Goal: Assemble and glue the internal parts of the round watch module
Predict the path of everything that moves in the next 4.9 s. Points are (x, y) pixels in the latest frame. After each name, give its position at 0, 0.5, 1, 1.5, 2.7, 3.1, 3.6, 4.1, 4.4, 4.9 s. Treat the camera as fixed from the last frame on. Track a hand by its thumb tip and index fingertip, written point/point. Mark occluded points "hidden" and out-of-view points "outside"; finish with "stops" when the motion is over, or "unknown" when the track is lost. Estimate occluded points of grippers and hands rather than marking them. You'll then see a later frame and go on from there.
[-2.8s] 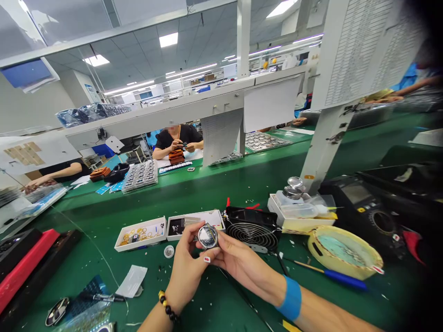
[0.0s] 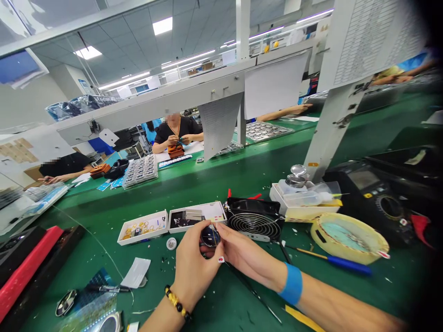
left hand: (216, 242)/(211, 222) (215, 244)/(211, 223) (217, 243)/(212, 222) (216, 242)/(213, 223) (206, 231)/(212, 221) (212, 242)/(218, 225) (219, 245)/(216, 222) stops
right hand: (215, 226)/(204, 225) (215, 225)/(205, 227) (215, 226)/(204, 226) (215, 225)/(202, 227) (210, 252)/(220, 233) (213, 251)/(222, 239) (212, 251)/(221, 241) (213, 251)/(225, 253) stops

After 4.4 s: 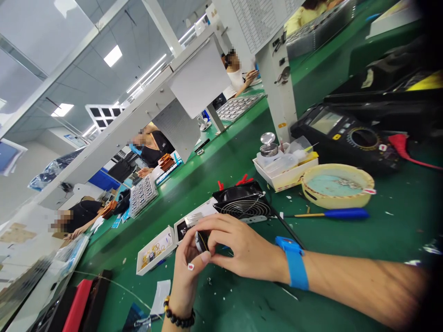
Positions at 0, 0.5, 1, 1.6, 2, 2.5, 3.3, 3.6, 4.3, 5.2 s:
round watch module: (201, 243) (200, 245) (200, 244) (199, 245) (200, 244) (201, 240) (199, 236) (193, 234) (199, 236) (201, 235)
left hand: (207, 251)/(201, 225) (207, 252)/(204, 226) (207, 256)/(205, 228) (205, 259)/(203, 229) (206, 256)/(204, 229) (200, 248)/(206, 227) (206, 244)/(193, 221) (205, 241)/(189, 220) (210, 244)/(193, 221) (211, 242)/(194, 221)
right hand: (206, 257)/(215, 258) (207, 256)/(215, 259) (203, 256)/(212, 258) (204, 256)/(214, 258) (205, 257)/(213, 257) (205, 254)/(203, 236) (203, 235)/(206, 234) (204, 225)/(200, 236) (204, 227)/(192, 234) (204, 229)/(194, 238)

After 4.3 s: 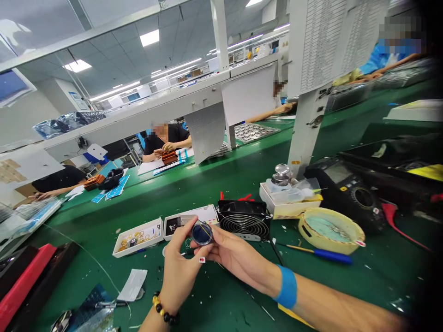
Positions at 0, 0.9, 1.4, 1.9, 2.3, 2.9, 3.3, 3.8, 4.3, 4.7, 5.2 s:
round watch module: (201, 233) (203, 233) (202, 232) (200, 233) (199, 235) (199, 239) (196, 246) (186, 237) (195, 238) (203, 242) (202, 243)
left hand: (209, 244)/(196, 218) (210, 243)/(198, 218) (209, 243)/(197, 218) (202, 237)/(196, 218) (196, 241)/(201, 232) (201, 239)/(201, 238) (200, 242)/(201, 238) (186, 232)/(191, 222) (205, 254)/(198, 223) (207, 251)/(206, 225) (200, 250)/(207, 226)
right hand: (213, 227)/(196, 229) (211, 228)/(197, 234) (211, 227)/(196, 233) (209, 226)/(196, 231) (207, 240)/(201, 230) (210, 244)/(211, 250) (209, 245)/(210, 251) (210, 253)/(207, 256) (205, 231)/(198, 243) (208, 232)/(206, 240) (202, 241)/(200, 230)

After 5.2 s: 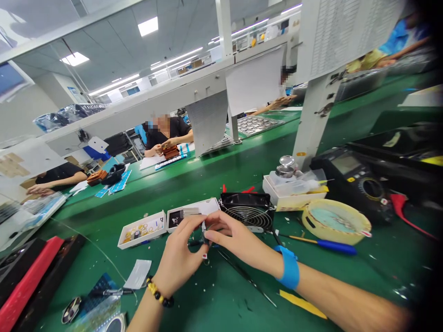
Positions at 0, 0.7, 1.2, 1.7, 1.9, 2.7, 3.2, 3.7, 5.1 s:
right hand: (205, 233)/(203, 223) (207, 235)/(208, 225) (208, 237)/(206, 224) (210, 230)/(209, 225) (208, 231)/(207, 224) (206, 237)/(206, 227) (205, 236)/(205, 226) (204, 237)/(205, 226) (211, 224)/(208, 229)

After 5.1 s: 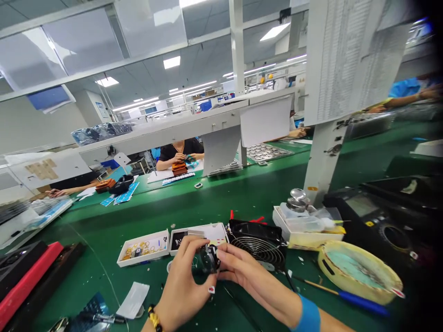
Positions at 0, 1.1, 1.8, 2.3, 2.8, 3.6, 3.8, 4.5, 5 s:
right hand: (218, 251)/(213, 256) (217, 253)/(218, 261) (218, 254)/(218, 258) (216, 259)/(217, 258) (217, 263)/(218, 255) stops

